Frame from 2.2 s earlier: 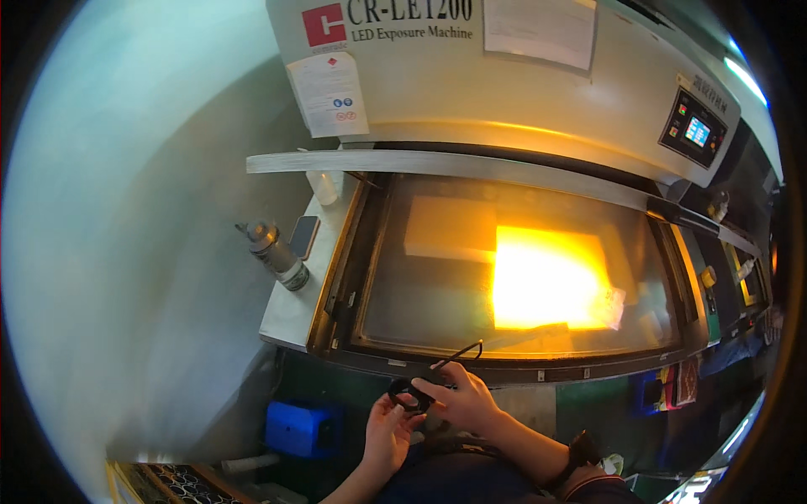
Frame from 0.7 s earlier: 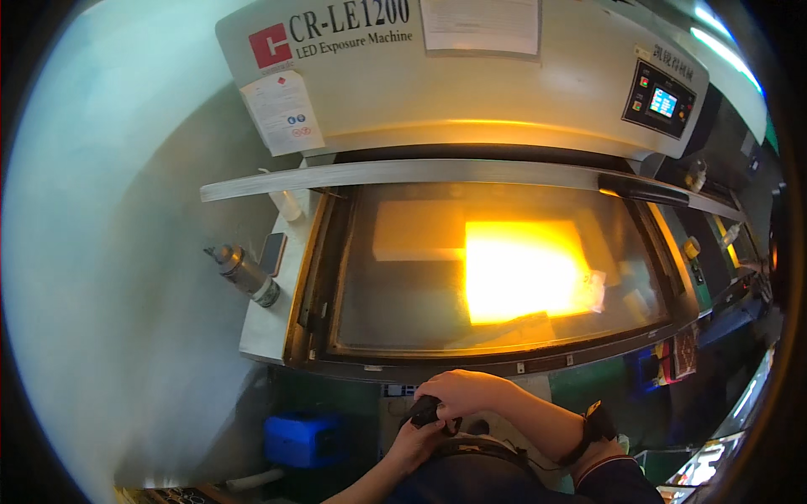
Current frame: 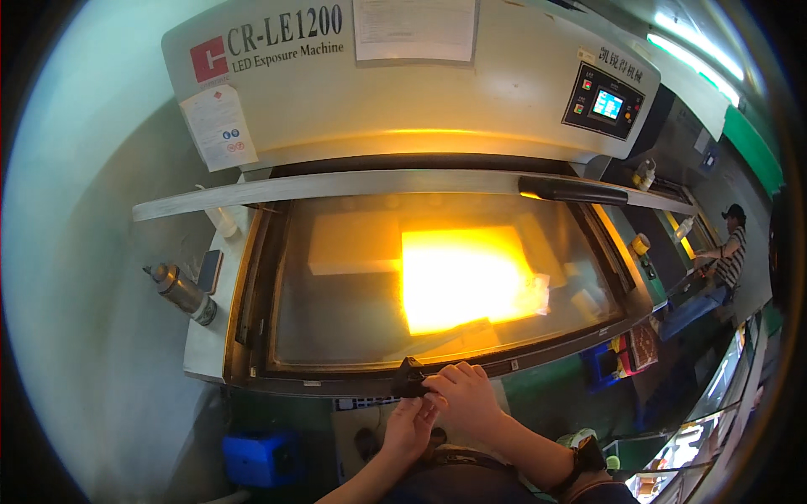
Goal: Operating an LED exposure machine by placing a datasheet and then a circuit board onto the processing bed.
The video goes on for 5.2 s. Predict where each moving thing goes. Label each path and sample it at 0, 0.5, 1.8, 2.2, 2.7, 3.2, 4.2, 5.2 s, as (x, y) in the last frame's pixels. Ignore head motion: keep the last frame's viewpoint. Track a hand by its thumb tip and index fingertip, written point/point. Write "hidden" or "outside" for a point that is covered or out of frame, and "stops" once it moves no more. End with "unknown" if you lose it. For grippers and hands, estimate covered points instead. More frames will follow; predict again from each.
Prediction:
left hand: (416, 401)/(420, 394) (415, 399)/(415, 391) (444, 383)/(424, 345) (464, 287)/(303, 242) (423, 280)/(398, 266) (317, 279)/(324, 277) (385, 355)/(380, 350) (342, 325)/(339, 320)
right hand: (431, 397)/(431, 383) (430, 401)/(423, 383) (458, 423)/(470, 414) (459, 421)/(475, 401) (440, 397)/(447, 412) (426, 417)/(422, 427) (329, 473)/(332, 472) (260, 428)/(249, 427)

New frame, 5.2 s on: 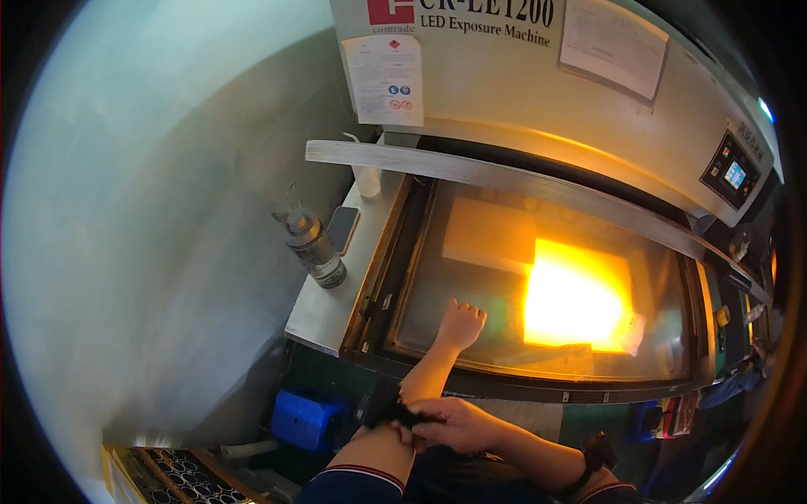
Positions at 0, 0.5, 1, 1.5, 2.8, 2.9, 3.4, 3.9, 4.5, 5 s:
left hand: (478, 320)/(475, 314) (450, 272)/(454, 272) (536, 299)/(531, 297) (525, 280)/(532, 286) (509, 257)/(527, 251) (514, 263)/(531, 258) (475, 417)/(470, 424) (502, 442)/(500, 437) outside (544, 434)/(547, 430)
right hand: (413, 430)/(397, 426) (490, 419)/(474, 415) (508, 435)/(496, 428) (480, 450)/(469, 450) (477, 429)/(469, 423) (485, 434)/(478, 431) outside outside outside outside

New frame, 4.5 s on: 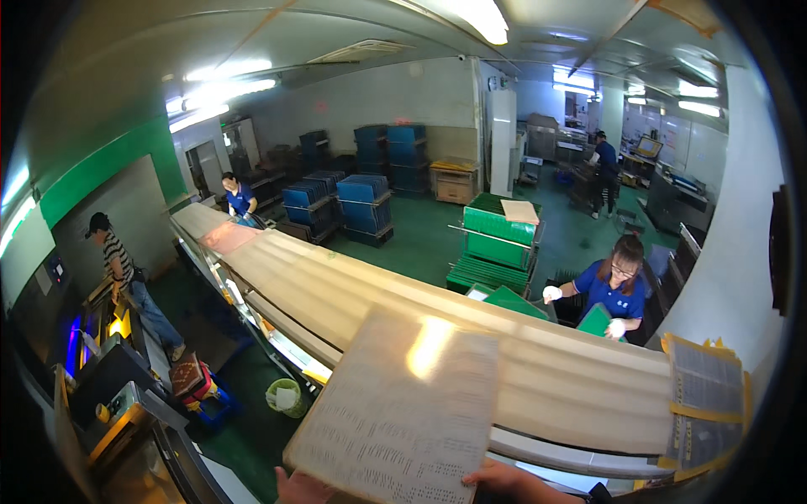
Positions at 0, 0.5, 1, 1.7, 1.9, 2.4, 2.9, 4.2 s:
white printed datasheet panel: (403, 409) outside hidden hidden hidden hidden hidden hidden
glazed exposure frame lid with black handle: (69, 428) (69, 428) (69, 428) hidden hidden outside stops
left hand: (287, 465)/(310, 457) outside unknown
right hand: (462, 479)/(447, 472) (312, 474)/(307, 468) outside outside outside outside outside outside

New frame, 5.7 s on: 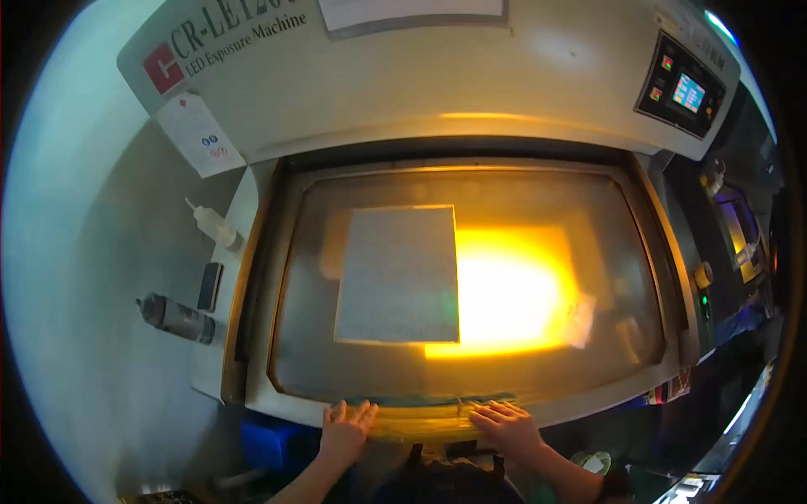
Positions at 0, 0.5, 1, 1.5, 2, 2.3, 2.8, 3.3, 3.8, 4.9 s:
yellow squeegee with dark blade: (422, 418) (393, 211) (408, 334) (432, 226) (427, 224) (476, 373) (523, 370) (534, 374) (427, 286) (473, 298)
left hand: (368, 437)/(377, 412) (346, 224)/(356, 206) (358, 351)/(365, 333) (389, 247)/(400, 227) (385, 246)/(393, 233) (380, 412)/(390, 395) (427, 412)/(432, 394) (439, 414)/(442, 396) (364, 330)/(375, 307) (372, 339)/(375, 324)
right hand: (488, 433)/(475, 419) (433, 217)/(420, 200) (463, 353)/(450, 334) (485, 243)/(467, 225) (481, 243)/(463, 230) (474, 410)/(464, 391) (689, 317)/(704, 312) (655, 306)/(661, 300) (469, 320)/(456, 305) (490, 348)/(482, 340)

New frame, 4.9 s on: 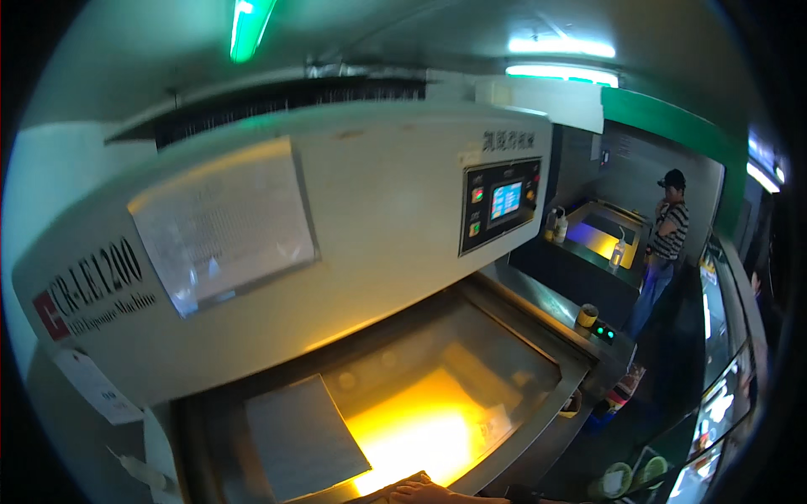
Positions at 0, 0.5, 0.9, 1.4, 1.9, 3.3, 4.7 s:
glazed exposure frame lid with black handle: hidden (374, 457) (374, 457) (471, 472) (552, 501) (470, 458) (549, 371)
yellow squeegee with dark blade: (391, 494) outside outside outside outside outside hidden
right hand: (434, 498)/(423, 496) outside outside outside outside (522, 489)/(523, 486) outside

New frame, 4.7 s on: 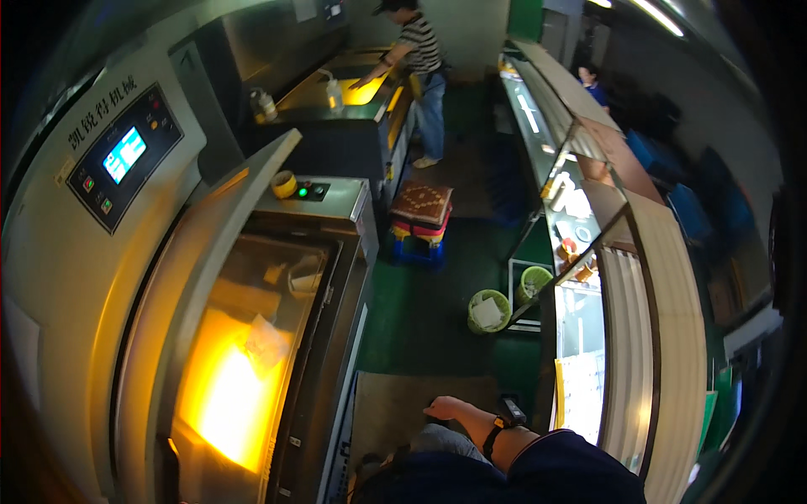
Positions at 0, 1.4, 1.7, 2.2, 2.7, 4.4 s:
green circuit board: hidden hidden hidden outside outside (161, 497)
glazed exposure frame lid with black handle: (189, 290) (189, 290) (189, 290) (189, 290) (189, 290) (196, 406)
left hand: outside/(252, 502) outside outside outside outside outside
right hand: (423, 412)/(430, 412) outside outside outside (403, 492)/(401, 483) (321, 472)/(318, 453)

